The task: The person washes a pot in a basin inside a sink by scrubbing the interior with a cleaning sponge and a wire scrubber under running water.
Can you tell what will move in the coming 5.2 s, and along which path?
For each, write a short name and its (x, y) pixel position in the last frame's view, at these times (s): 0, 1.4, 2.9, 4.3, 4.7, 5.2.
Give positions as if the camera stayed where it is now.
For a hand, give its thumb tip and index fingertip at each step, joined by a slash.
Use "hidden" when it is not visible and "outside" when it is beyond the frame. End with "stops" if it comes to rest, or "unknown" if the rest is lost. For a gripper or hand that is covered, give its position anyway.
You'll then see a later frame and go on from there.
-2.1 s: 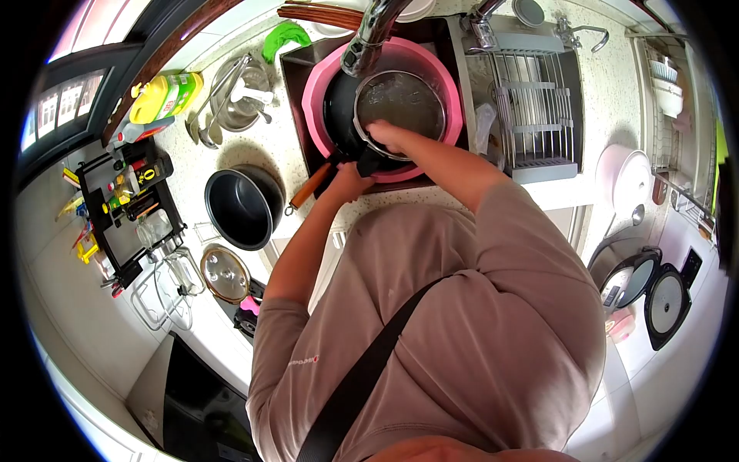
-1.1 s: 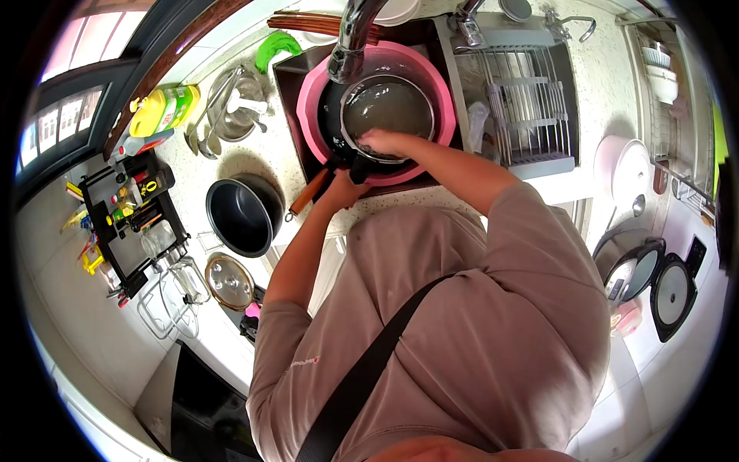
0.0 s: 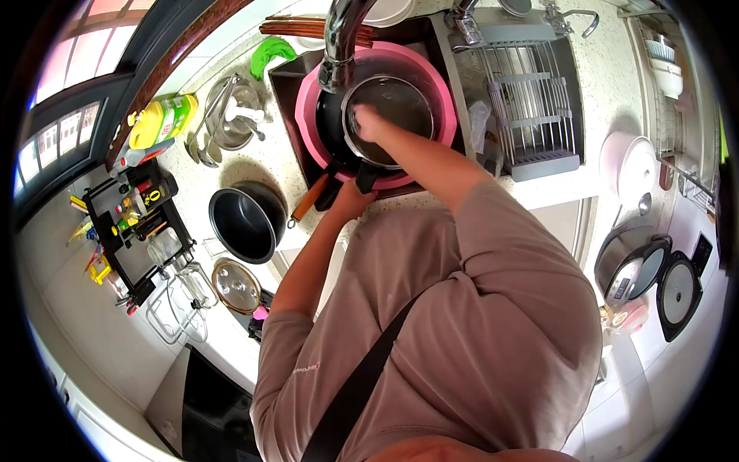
stainless steel pot with black handle: (388, 121) (389, 121) (397, 123) (333, 129) (313, 140) (324, 156)
steel wire scrubber: hidden hidden (386, 146) (411, 138) (419, 132) (430, 133)
left hand: (377, 193)/(369, 191) (380, 193)/(370, 192) (383, 168)/(383, 170) (309, 205)/(300, 178) (304, 216)/(292, 195) (327, 230)/(315, 222)
right hand: (350, 106)/(344, 109) (377, 164)/(379, 161) (368, 139)/(366, 152) (402, 123)/(399, 124) (412, 118)/(408, 120) (426, 115)/(421, 119)

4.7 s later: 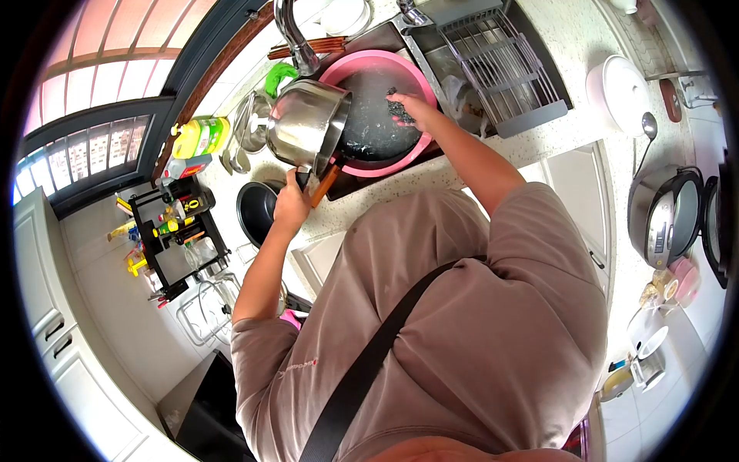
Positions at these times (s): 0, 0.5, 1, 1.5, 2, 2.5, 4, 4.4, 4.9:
stainless steel pot with black handle: (308, 125) (312, 128) (314, 136) (313, 131) (324, 124) (320, 123) (340, 118) (342, 117) (334, 118)
steel wire scrubber: (398, 110) (405, 107) (406, 77) (398, 53) (333, 125) (331, 113) (311, 121) (313, 124) hidden
left hand: (306, 189)/(295, 171) (320, 192)/(311, 187) (329, 195)/(325, 191) (331, 187)/(325, 183) (334, 180)/(329, 175) (331, 178)/(326, 170) (342, 184)/(334, 172) stops
right hand: (387, 97)/(388, 102) (397, 91)/(396, 97) (403, 79)/(411, 72) (410, 63)/(410, 35) (358, 132)/(350, 131) (359, 123)/(359, 115) (316, 129)/(312, 129) (314, 129)/(310, 124) (298, 137)/(302, 143)

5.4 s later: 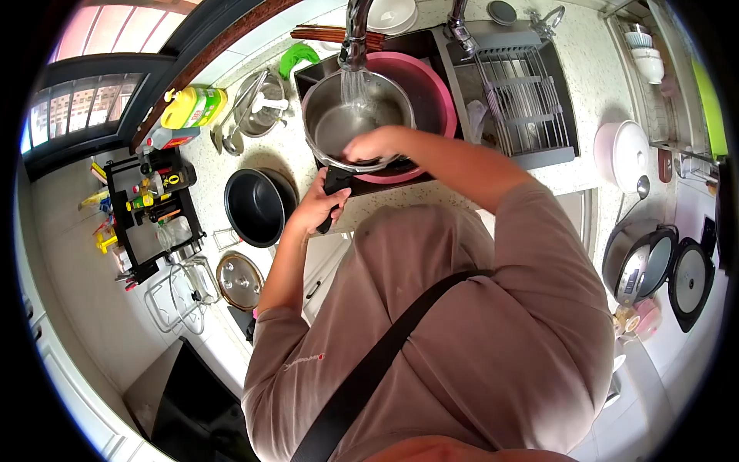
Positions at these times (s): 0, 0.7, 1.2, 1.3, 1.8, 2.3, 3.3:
steel wire scrubber: hidden (388, 143) (366, 130) (363, 139) (351, 153) (379, 126) (334, 121)
right hand: (348, 162)/(347, 164) (398, 149)/(397, 146) (373, 147)/(362, 127) (375, 154)/(364, 135) (358, 169)/(361, 166) (453, 66)/(452, 67) (336, 132)/(324, 121)

